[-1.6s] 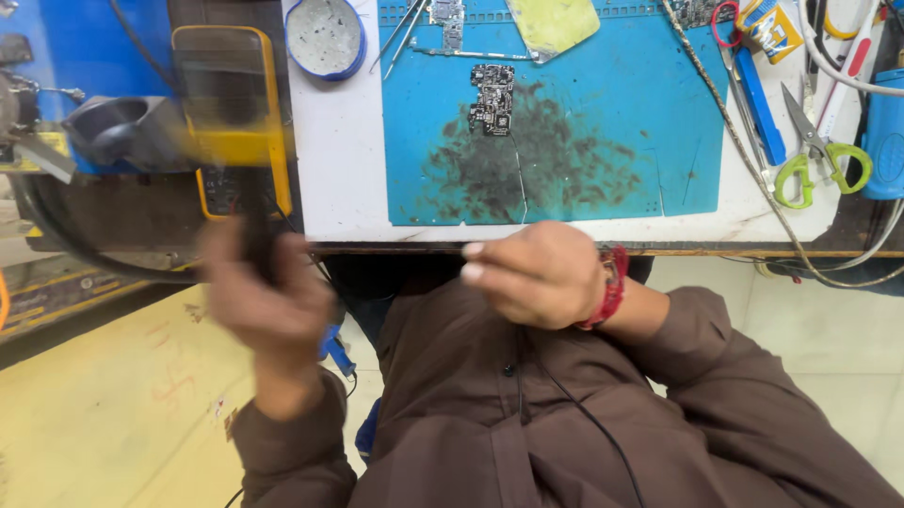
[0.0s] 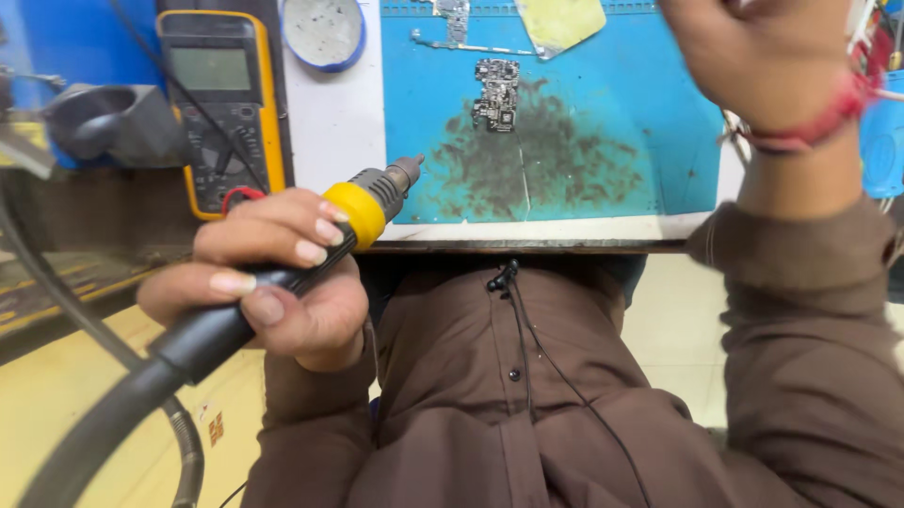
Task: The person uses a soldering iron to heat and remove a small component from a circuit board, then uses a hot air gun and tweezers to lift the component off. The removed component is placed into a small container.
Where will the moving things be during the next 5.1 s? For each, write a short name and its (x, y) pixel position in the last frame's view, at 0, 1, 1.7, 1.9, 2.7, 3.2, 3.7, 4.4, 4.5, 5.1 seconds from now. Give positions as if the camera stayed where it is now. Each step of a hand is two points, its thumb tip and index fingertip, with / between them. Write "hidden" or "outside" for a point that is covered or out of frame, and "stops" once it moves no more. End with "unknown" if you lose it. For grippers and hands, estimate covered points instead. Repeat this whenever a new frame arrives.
black and yellow hot air gun: (322, 237) (408, 47) (410, 42) (409, 41) (395, 40) (362, 90) (387, 78) stops
metal tweezers: hidden (666, 75) (645, 89) (654, 85) (580, 85) (512, 82) (706, 42) (629, 83) (628, 86) (620, 84)
left hand: (265, 294)/(227, 267) outside/(389, 19) outside/(392, 16) outside/(385, 11) outside/(366, 14) (302, 18)/(286, 50) outside/(370, 30) stops
right hand: (689, 10)/(692, 4) (645, 76)/(648, 90) (618, 113)/(631, 106) (631, 99)/(642, 100) (572, 124)/(557, 100) (502, 125)/(490, 96) (665, 39)/(667, 14) (588, 99)/(597, 84) (586, 102)/(595, 92) (579, 99)/(587, 83)

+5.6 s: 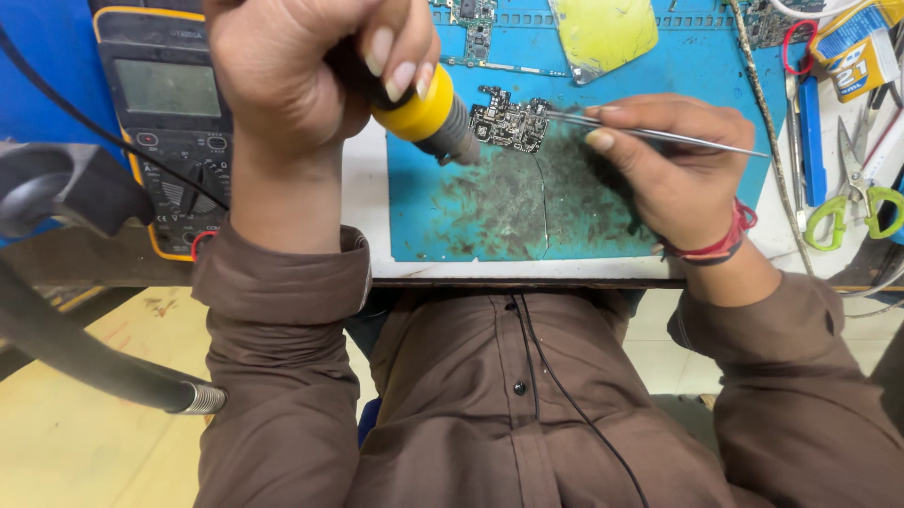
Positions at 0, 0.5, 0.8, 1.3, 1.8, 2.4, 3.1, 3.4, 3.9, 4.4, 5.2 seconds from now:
black and yellow hot air gun: (403, 96) (424, 65) (429, 68) stops
metal tweezers: (654, 134) (615, 141) (610, 145) stops
left hand: outside/(357, 60) outside/(402, 14) outside/(418, 15) outside/(413, 36) outside/(419, 31) outside/(422, 25) outside/(417, 22) outside/(417, 22) outside/(416, 14) outside/(422, 12) outside/(433, 7)
right hand: (599, 138)/(607, 119) (565, 138)/(573, 121) (558, 143)/(568, 122) stops

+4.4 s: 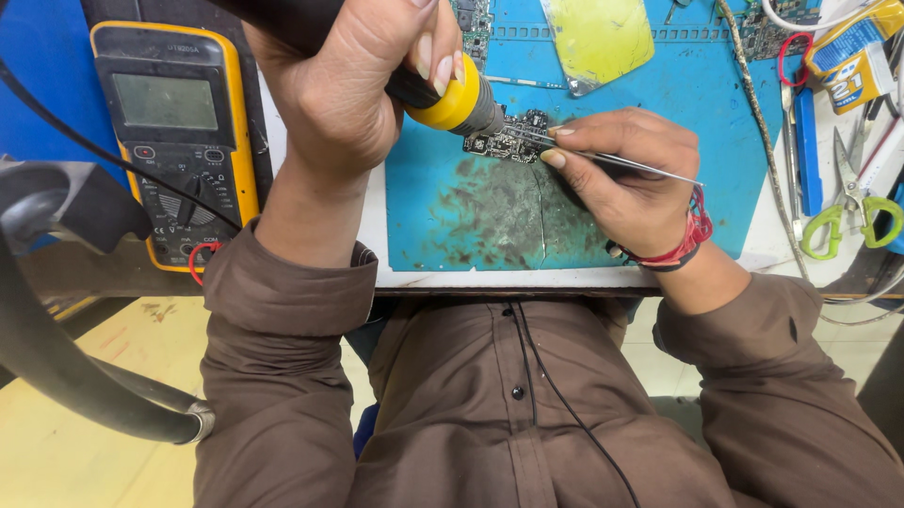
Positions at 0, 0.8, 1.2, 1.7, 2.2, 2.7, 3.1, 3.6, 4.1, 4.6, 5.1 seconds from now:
left hand: outside/(418, 29) outside/(429, 24) outside/(416, 30) outside/(424, 36) outside/(415, 37) outside/(422, 24) outside/(434, 13) outside/(420, 42) outside/(425, 29) outside/(421, 33) outside/(418, 40)

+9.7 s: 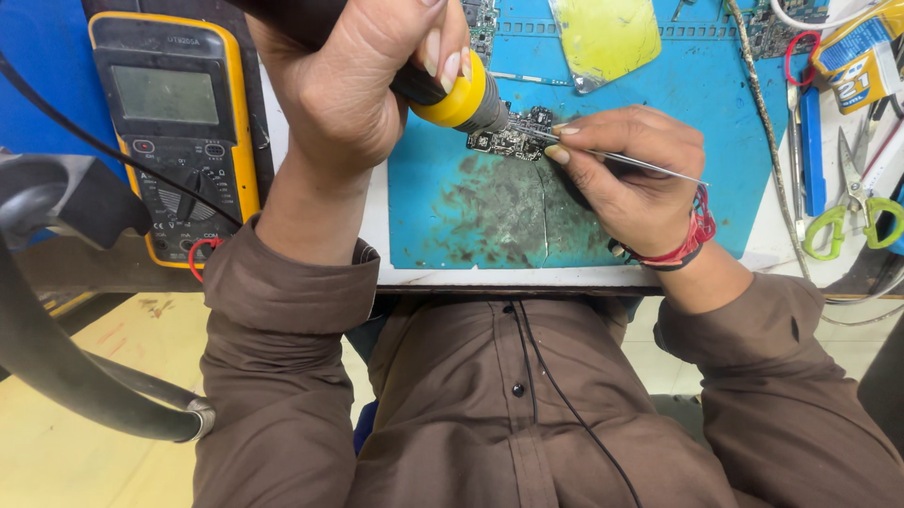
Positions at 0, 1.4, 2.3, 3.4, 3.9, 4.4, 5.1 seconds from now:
black and yellow hot air gun: (436, 86) (454, 105) (465, 103) (436, 91) stops
left hand: outside/(429, 38) outside/(460, 79) (491, 34)/(519, 9) outside/(449, 41) outside/(411, 45) outside/(409, 46) (426, 1)/(450, 24)

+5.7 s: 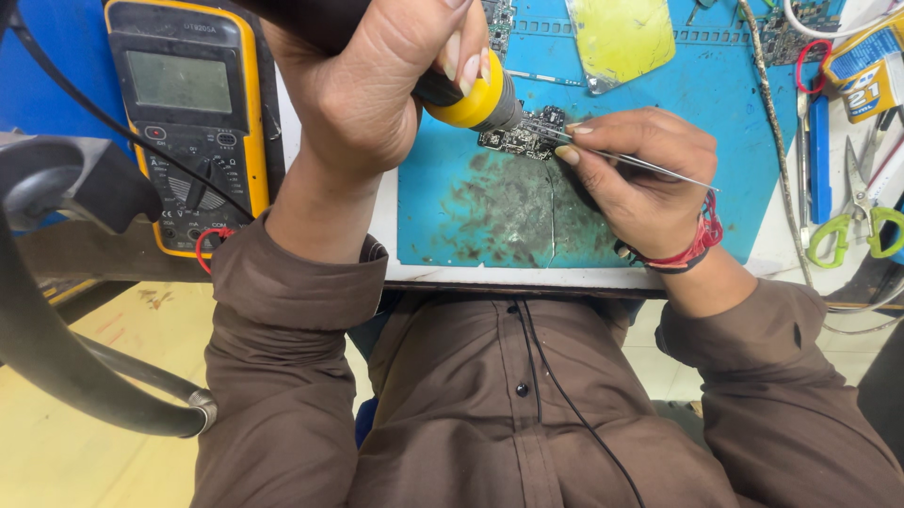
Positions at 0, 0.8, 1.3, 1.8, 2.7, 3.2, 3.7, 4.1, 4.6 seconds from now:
black and yellow hot air gun: (449, 87) (451, 88) (451, 87) (451, 87) (371, 183) outside (39, 150) (54, 186) (54, 186)
metal tweezers: (620, 157) (617, 157) (617, 157) (621, 155) (653, 130) (637, 119) (629, 119) (630, 111) (639, 128)
left hand: outside/(457, 39) outside/(449, 37) outside/(448, 43) outside/(450, 28) (155, 221)/(287, 184) outside (55, 262)/(127, 204) (394, 140)/(316, 94) (365, 66)/outside
right hand: (565, 151)/(579, 134) (561, 153)/(576, 136) (561, 153)/(577, 136) (565, 152)/(580, 135) (589, 117)/(608, 109) (581, 110)/(598, 97) (572, 113)/(589, 98) (575, 105)/(595, 84) (581, 122)/(607, 100)

